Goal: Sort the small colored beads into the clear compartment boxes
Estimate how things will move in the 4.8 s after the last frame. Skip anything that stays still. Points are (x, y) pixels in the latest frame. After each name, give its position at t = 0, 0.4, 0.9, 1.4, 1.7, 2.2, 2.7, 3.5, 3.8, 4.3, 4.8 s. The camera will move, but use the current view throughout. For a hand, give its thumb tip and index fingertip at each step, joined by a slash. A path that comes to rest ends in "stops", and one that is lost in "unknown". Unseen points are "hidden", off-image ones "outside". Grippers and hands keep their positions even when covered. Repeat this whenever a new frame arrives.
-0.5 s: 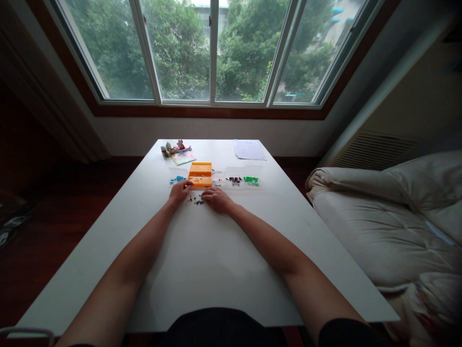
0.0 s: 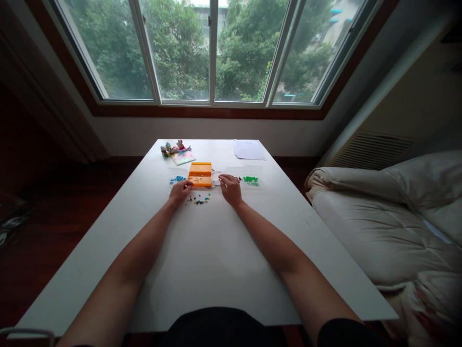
dark red bead: (194, 202) (194, 202) (194, 202) hidden hidden hidden hidden hidden (197, 198) (215, 180) (228, 175)
right hand: (222, 181)/(218, 177) (230, 179)/(226, 177) (204, 199)/(199, 196) (197, 207)/(192, 204) (198, 207)/(192, 202) (199, 207)/(193, 202) (199, 206)/(195, 200) (200, 203)/(194, 200) (201, 203)/(194, 199) (217, 185)/(212, 178) (228, 179)/(226, 172)

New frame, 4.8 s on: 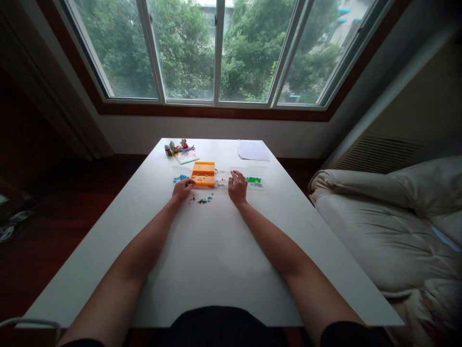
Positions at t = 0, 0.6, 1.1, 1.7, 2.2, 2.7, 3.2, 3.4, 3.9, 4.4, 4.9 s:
left hand: (192, 185)/(195, 184) (194, 187)/(197, 186) (195, 188)/(197, 189) (197, 195)/(198, 193) (196, 194)/(198, 193) (196, 192)/(198, 192) stops
right hand: (232, 178)/(230, 172) (230, 180)/(228, 176) (228, 181)/(226, 178) (227, 181)/(225, 179) (227, 182)/(224, 180) stops

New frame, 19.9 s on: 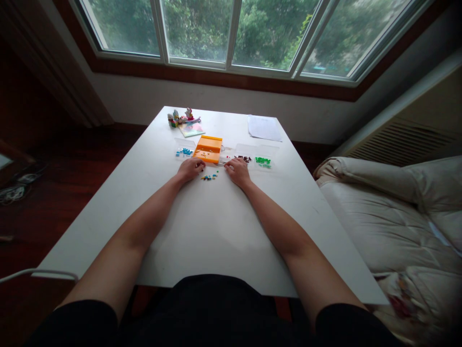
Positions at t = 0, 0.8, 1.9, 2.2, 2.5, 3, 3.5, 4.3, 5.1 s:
dark red bead: hidden hidden hidden hidden (221, 168) (240, 159) (237, 158) hidden hidden
right hand: (226, 166)/(225, 168) (226, 166)/(225, 167) (224, 168)/(222, 169) (219, 174)/(217, 171) (221, 172)/(220, 171) (241, 157)/(240, 158) (239, 160)/(237, 159) (218, 177)/(217, 176) (224, 172)/(220, 172)

